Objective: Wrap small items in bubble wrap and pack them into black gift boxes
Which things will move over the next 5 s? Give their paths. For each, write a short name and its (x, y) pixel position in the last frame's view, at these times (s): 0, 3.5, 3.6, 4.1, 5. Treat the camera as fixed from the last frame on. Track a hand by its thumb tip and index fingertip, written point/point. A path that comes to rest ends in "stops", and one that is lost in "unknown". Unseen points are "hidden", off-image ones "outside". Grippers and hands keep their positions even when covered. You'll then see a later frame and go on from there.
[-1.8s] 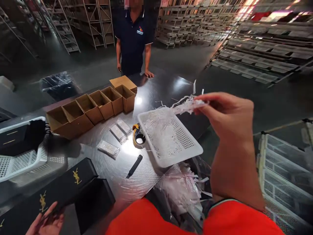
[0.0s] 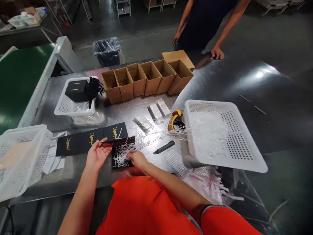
bunch of white shredded paper: (123, 155) (125, 160) (125, 160) (127, 158) (125, 163)
left hand: (100, 141)/(106, 139) (107, 146)/(107, 142) (106, 147)/(107, 143) (106, 149)/(107, 145) (108, 151)/(107, 148)
right hand: (131, 157)/(127, 158) (139, 159)/(136, 152) (141, 156)/(140, 155) (130, 167)/(127, 166) (135, 162)/(131, 159)

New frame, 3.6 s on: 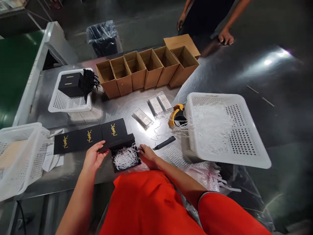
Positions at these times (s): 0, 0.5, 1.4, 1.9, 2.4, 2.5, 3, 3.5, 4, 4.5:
left hand: (103, 147)/(104, 142) (103, 149)/(104, 144) (105, 151)/(104, 147) (106, 151)/(106, 147) (106, 152)/(105, 148) (106, 152)/(106, 147) (106, 151)/(106, 147) (106, 154)/(105, 149) (104, 151)/(105, 147) (104, 148)/(106, 146)
right hand: (140, 153)/(139, 151) (129, 164)/(126, 163) (134, 159)/(130, 156) (134, 156)/(131, 156) (142, 150)/(139, 150) (141, 153)/(141, 155) (136, 155)/(132, 158) (143, 145)/(141, 146) (136, 153)/(133, 156) (142, 122)/(142, 118)

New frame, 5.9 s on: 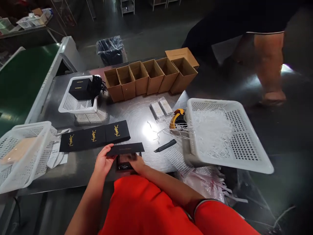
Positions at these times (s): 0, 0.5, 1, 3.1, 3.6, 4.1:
black gift box with gold logo: (126, 155) (130, 162) (132, 160) (140, 127) stops
black gift box with gold logo: (80, 91) (80, 91) (80, 91) (79, 93) (110, 141) (131, 160)
left hand: (112, 148)/(112, 145) (118, 176)/(115, 167) (126, 160)/(123, 158) (82, 96)/(79, 89) (107, 139)/(106, 125) (129, 162)/(123, 153)
right hand: (128, 161)/(125, 160) (148, 156)/(144, 159) (140, 163)/(141, 159) unknown

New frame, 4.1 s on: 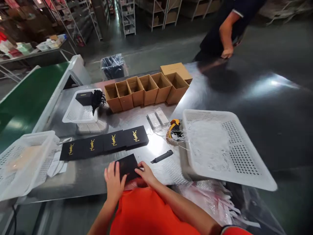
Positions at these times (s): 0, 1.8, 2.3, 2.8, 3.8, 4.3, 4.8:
bunch of white shredded paper: hidden hidden (217, 149) (231, 153) (240, 150) (229, 150) (303, 142)
right hand: (135, 170)/(138, 169) (186, 150)/(185, 148) (234, 151)/(229, 149) (250, 152)/(248, 155) (282, 154)/(271, 147) (252, 151)/(243, 149) outside/(301, 134)

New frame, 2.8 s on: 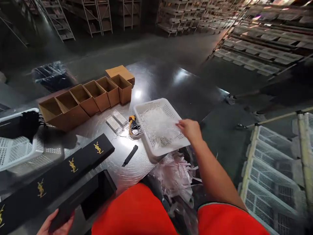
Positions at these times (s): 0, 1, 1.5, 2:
black gift box with gold logo: (91, 197) (90, 192) (91, 191) (91, 190)
bunch of white shredded paper: (169, 131) (166, 129) (166, 129) (191, 110)
left hand: (58, 212)/(63, 203) (60, 198)/(64, 188) (61, 200)/(64, 190) (62, 198)/(65, 186)
right hand: (176, 125)/(177, 128) (183, 123)/(178, 120) (176, 125)/(172, 125) (195, 110)/(189, 106)

